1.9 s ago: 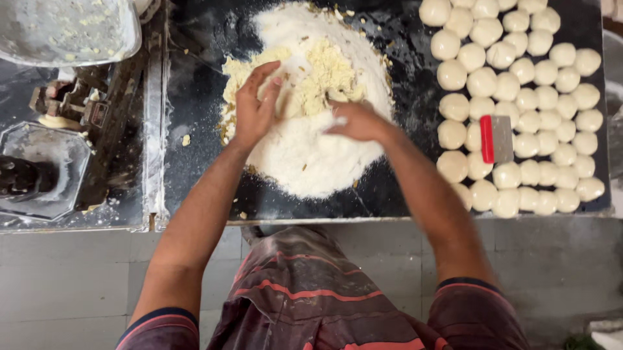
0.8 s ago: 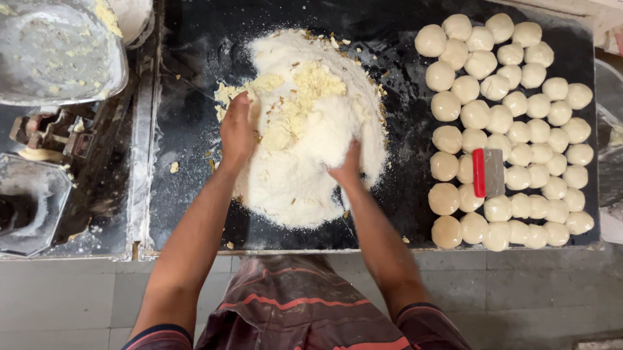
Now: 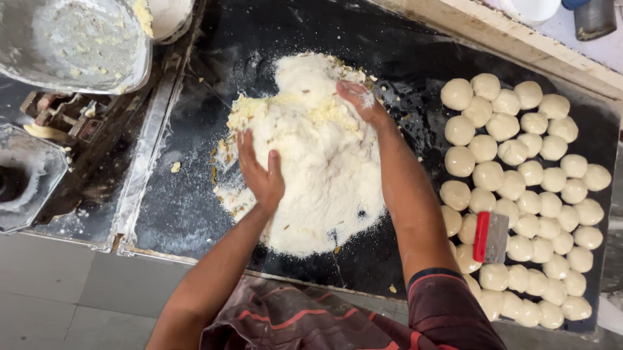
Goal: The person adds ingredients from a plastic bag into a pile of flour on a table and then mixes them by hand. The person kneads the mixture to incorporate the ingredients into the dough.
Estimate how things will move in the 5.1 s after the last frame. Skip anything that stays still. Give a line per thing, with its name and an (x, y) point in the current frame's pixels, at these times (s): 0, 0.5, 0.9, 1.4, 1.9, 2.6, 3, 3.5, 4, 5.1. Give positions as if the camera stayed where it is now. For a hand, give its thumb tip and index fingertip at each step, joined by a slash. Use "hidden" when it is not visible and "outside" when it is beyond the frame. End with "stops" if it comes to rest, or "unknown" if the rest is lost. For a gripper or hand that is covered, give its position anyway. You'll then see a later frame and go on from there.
left hand: (273, 148)/(247, 129) (268, 121)/(263, 103) (283, 96)/(276, 79) (284, 106)/(286, 93) (254, 132)/(235, 112) (310, 120)/(306, 100) (300, 78)/(293, 55) (320, 100)/(322, 94) (278, 175)/(276, 146) (261, 141)/(264, 117)
right hand: (338, 87)/(341, 81) (281, 182)/(314, 121) (285, 186)/(321, 135) (325, 148)/(335, 126) (345, 83)/(346, 79) (320, 192)/(355, 158) (265, 233)/(326, 208) (323, 175)/(341, 148) (341, 114)/(352, 91) (328, 148)/(317, 125)

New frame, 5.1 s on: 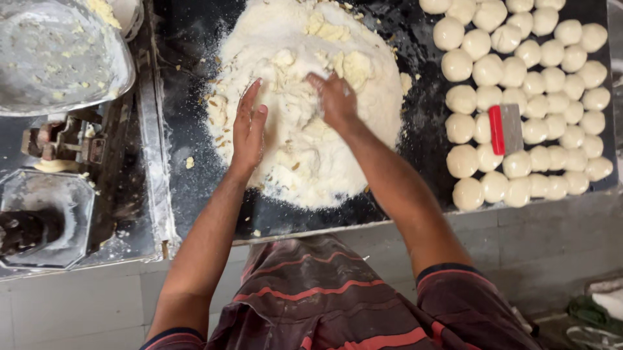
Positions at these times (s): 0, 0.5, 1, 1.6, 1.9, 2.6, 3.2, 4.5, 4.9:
left hand: (264, 106)/(257, 83) (248, 95)/(242, 79) (281, 79)/(267, 56) (295, 53)/(296, 45) (288, 88)/(279, 60) (276, 78)/(271, 63) (337, 145)/(326, 96) (281, 99)/(288, 55) (259, 95)/(257, 74)
right hand: (326, 97)/(308, 77) (347, 112)/(338, 90) (353, 84)/(376, 58) (313, 87)/(325, 50) (304, 173)/(354, 112) (331, 111)/(342, 83) (323, 13)/outside (306, 146)/(311, 103) (315, 92)/(330, 70)

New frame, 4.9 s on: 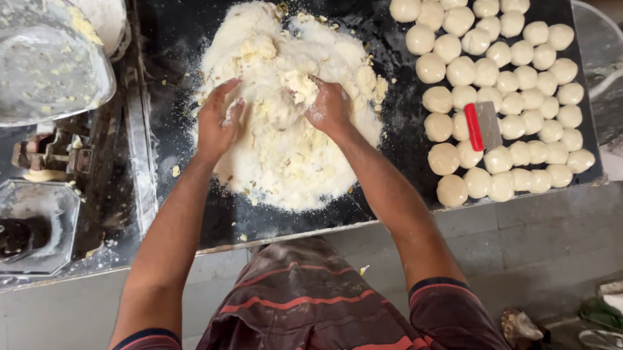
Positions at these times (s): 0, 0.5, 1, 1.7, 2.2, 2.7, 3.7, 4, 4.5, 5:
flour and yellow dough mixture: (288, 109) (292, 106) (287, 103) (283, 107) (283, 105) (286, 102) (283, 103) (280, 102) stops
left hand: (240, 104)/(238, 86) (210, 134)/(191, 115) (221, 117)/(201, 98) (280, 104)/(251, 68) (262, 116)/(254, 68) (256, 23)/(247, 3) (267, 98)/(257, 67) (257, 115)/(220, 90) (240, 83)/(230, 83) (279, 116)/(277, 96)
right hand: (296, 101)/(310, 80) (363, 151)/(392, 138) (356, 95)/(363, 75) (299, 120)/(314, 59) (294, 102)/(302, 73) (277, 178)/(302, 133) (293, 104)/(298, 65) (292, 21)/(291, 1) (276, 104)/(250, 59) (286, 143)/(288, 120)

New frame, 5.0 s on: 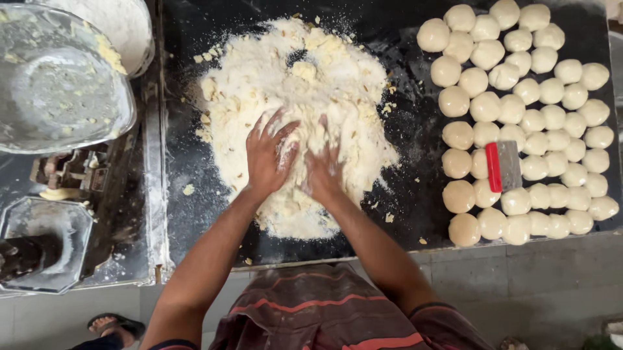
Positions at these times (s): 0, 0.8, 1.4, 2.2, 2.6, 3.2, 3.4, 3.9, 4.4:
flour and yellow dough mixture: (295, 124) (295, 125) (292, 131) (297, 110) (295, 116) (298, 118) (294, 119) stops
left hand: (296, 146)/(296, 125) (241, 141)/(243, 114) (232, 180)/(235, 163) (274, 149)/(249, 134) (260, 131)/(248, 121) (239, 98)/(214, 91) (260, 89)/(246, 71) (306, 86)/(287, 63) (267, 63)/(258, 39)
right hand: (300, 166)/(304, 142) (258, 182)/(283, 128) (316, 109)/(334, 77) (319, 165)/(312, 127) (330, 106)/(335, 78) (362, 62)/(365, 48) (335, 69)/(334, 50) (307, 100)/(307, 56) (326, 172)/(359, 124)

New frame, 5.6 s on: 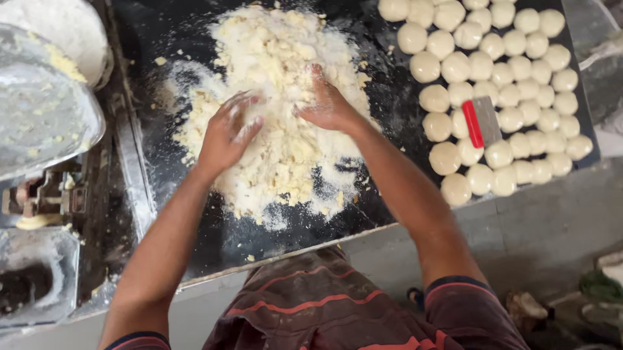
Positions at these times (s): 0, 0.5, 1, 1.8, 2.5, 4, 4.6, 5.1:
left hand: (260, 123)/(254, 102) (238, 144)/(202, 134) (297, 106)/(263, 84) (256, 58)/(245, 31) (278, 90)/(263, 67) (273, 85)/(226, 70) (268, 85)/(241, 65) (210, 61)/(203, 35)
right hand: (293, 109)/(311, 59) (321, 51)/(321, 31) (296, 112)/(291, 68) (312, 156)/(325, 98) (293, 130)/(303, 110) (273, 90)/(248, 45) (310, 94)/(318, 62) (300, 214)/(332, 161)

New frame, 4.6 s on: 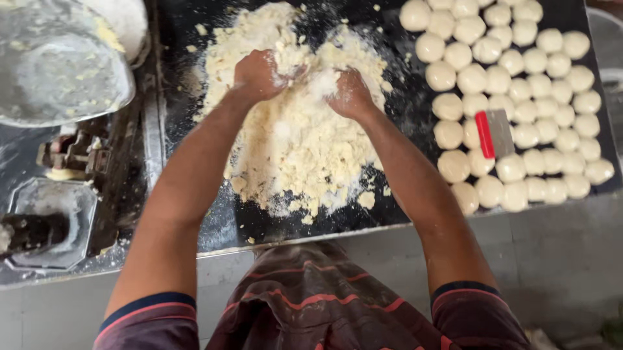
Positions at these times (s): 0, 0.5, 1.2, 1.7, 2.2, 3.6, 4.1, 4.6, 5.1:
flour and yellow dough mixture: (295, 115) (293, 110) (291, 109) (296, 104) (300, 107) (301, 123) (299, 132) (300, 130) (300, 122)
left hand: (288, 84)/(266, 64) (239, 57)/(235, 34) (269, 59)/(279, 55) (245, 129)/(230, 95) (274, 97)/(246, 71) unknown
right hand: (328, 96)/(338, 67) (306, 208)/(342, 159) (319, 108)/(322, 73) (342, 82)/(334, 51) (333, 92)/(346, 52) (283, 175)/(302, 140) (313, 113)/(319, 91) (333, 83)/(339, 74) (360, 55)/(363, 35)

